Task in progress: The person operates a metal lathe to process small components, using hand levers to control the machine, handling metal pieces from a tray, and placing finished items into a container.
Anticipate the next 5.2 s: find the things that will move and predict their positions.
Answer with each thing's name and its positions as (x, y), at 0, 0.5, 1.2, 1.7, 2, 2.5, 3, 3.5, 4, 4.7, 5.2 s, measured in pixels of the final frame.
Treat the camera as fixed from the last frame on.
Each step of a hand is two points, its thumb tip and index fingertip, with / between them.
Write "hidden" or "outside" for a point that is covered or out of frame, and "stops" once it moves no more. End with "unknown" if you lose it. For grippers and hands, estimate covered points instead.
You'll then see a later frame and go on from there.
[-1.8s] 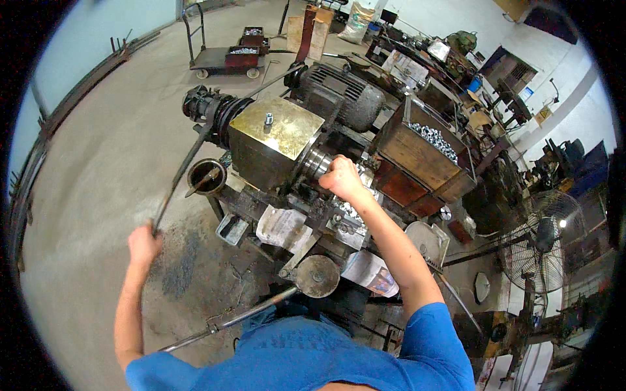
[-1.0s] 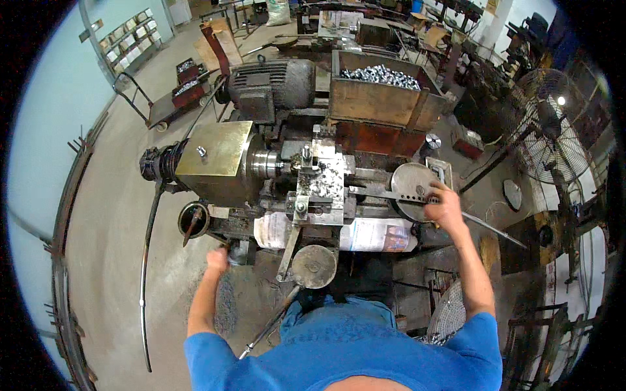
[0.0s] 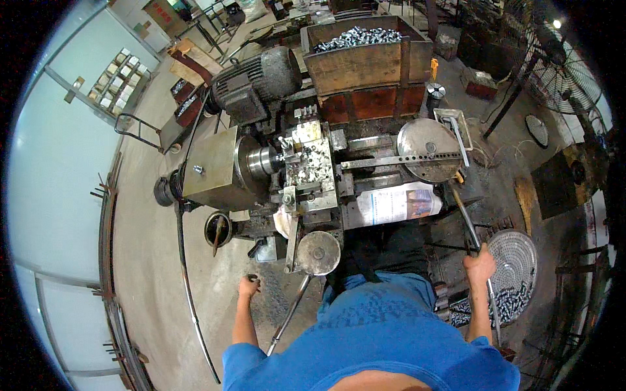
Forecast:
long dark clamping lever: (186, 283) (186, 283) (186, 283) (184, 268) (199, 289) (217, 288) (201, 271) (191, 274) (181, 276) (202, 297) (202, 297)
steel feed lever with disc and perforated link: (463, 210) (479, 188) (492, 171) (484, 169) stops
short black control lever: (252, 278) (248, 252) (257, 246) hidden hidden hidden hidden hidden hidden hidden hidden
small metal component: (277, 158) (277, 158) (277, 158) (286, 148) (289, 140) (296, 132) hidden hidden hidden hidden hidden
small metal component: hidden hidden hidden hidden hidden hidden hidden hidden (512, 283) (402, 214) (307, 239)
left hand: (258, 281)/(257, 277) (249, 260)/(243, 256) (265, 252)/(257, 254) (178, 272)/(173, 269) (191, 300)/(204, 307) (225, 303)/(221, 310) (211, 279)/(211, 281) (214, 272)/(214, 274) (198, 276)/(199, 277) (230, 254)/(230, 248) (301, 239)/(310, 245)
right hand: (470, 258)/(484, 245) (505, 213)/(514, 195) (463, 179)/(468, 159) (284, 170)/(279, 159) (286, 158)/(283, 156) (288, 148)/(289, 139) (334, 93)/(321, 69) (490, 268)/(494, 265) (512, 288)/(515, 286) (417, 238)/(407, 222) (330, 265)/(311, 249)

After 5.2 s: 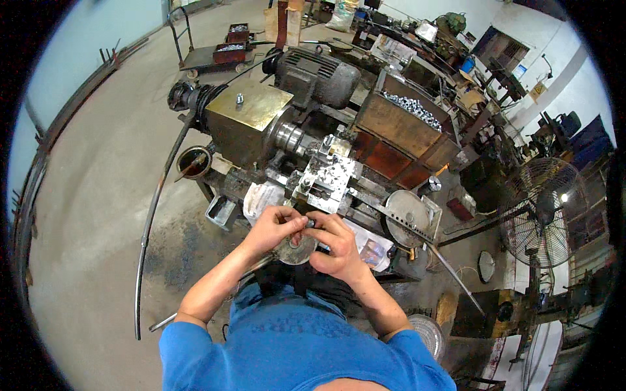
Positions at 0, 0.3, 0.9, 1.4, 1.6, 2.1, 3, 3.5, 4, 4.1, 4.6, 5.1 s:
long dark clamping lever: (152, 212) (152, 212) (155, 202) (122, 187) (130, 178) (125, 191) (125, 191) (125, 191) (125, 191) (125, 191) (150, 204) (148, 183)
steel feed lever with disc and perforated link: (442, 260) (442, 260) (442, 260) (442, 260) (442, 260) (445, 260) (408, 279) (435, 267) (450, 255) stops
short black control lever: hidden hidden hidden hidden hidden (199, 192) (194, 224) (214, 203) (213, 205) (197, 202) hidden hidden
small metal component: (309, 222) (300, 215) (305, 144) (303, 139) (306, 144) (306, 144) (306, 144) (306, 144) (306, 144) (306, 144) (297, 141) (422, 93)
left hand: (305, 219)/(305, 229) (296, 218)/(291, 217) (159, 224)/(152, 219) (111, 197)/(110, 195) (131, 187)/(126, 179) (200, 202)/(198, 198) (199, 227)/(199, 224) (213, 209)/(206, 204) (212, 215)/(206, 210) (204, 204)/(200, 198) (160, 209)/(147, 205) (156, 197)/(153, 199)
right hand: (315, 254)/(308, 232) (309, 241)/(301, 224) (305, 156)/(309, 150) (303, 147)/(308, 144) (338, 154)/(340, 146) (445, 267)/(453, 258) (395, 322)/(406, 321) (447, 289)/(458, 283) (414, 223)/(423, 210) (377, 194)/(382, 177) (298, 162)/(300, 156) (379, 134)/(384, 112)

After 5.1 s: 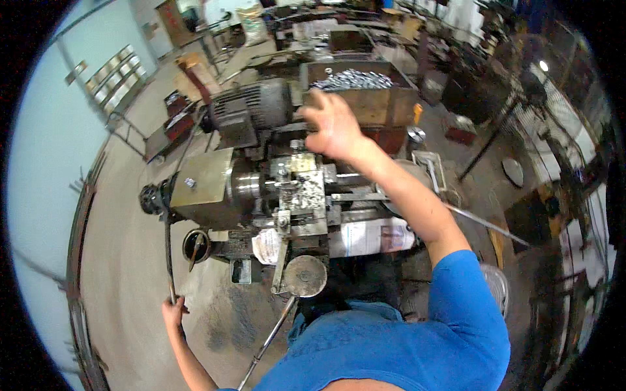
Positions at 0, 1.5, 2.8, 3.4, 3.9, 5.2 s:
long dark clamping lever: (170, 285) (168, 299) (192, 299) (157, 289) (158, 303) (158, 303)
steel feed lever with disc and perforated link: (468, 215) (468, 215) hidden hidden (454, 204) (457, 214)
small metal component: hidden (482, 273) (259, 179) (262, 185) stops
left hand: (181, 296)/(180, 298) (184, 307)/(180, 311) (195, 318)/(191, 319) (159, 294)/(154, 289) (228, 279)/(227, 276) (241, 275)/(234, 278)
right hand: (316, 138)/(307, 115) (483, 267)/(480, 264) (264, 183)/(267, 174) (289, 183)/(281, 175) (456, 208)/(455, 194) (485, 232)/(489, 226)

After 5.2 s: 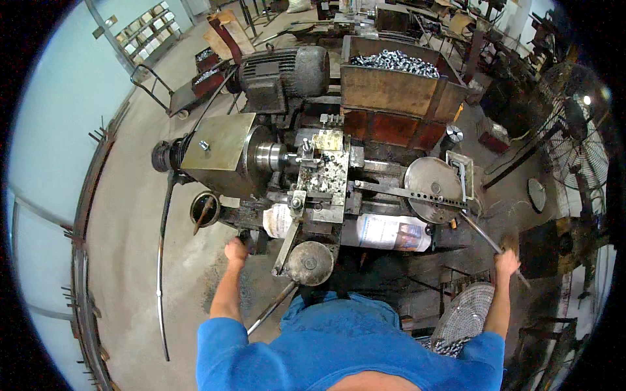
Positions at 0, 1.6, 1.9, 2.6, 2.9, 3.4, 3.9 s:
long dark clamping lever: (160, 256) (191, 243) (180, 248) (166, 219) (169, 250) (179, 267) (179, 267)
steel feed lever with disc and perforated link: (479, 230) hidden (494, 230) stops
small metal component: (288, 157) (340, 118) hidden hidden hidden hidden hidden
small metal component: hidden hidden hidden (475, 340) (471, 332) (420, 240) (317, 232)
left hand: (250, 241)/(243, 242) (199, 253)/(195, 254) (189, 260)/(189, 261) (189, 253)/(192, 257) (176, 254)/(179, 255) (263, 229)/(266, 222) (317, 235)/(318, 237)
right hand: (502, 257)/(507, 252) (350, 120)/(350, 109) (403, 122)/(399, 96) (477, 338)/(481, 343) (472, 334)/(475, 340) (425, 262)/(422, 247) (330, 267)/(321, 244)

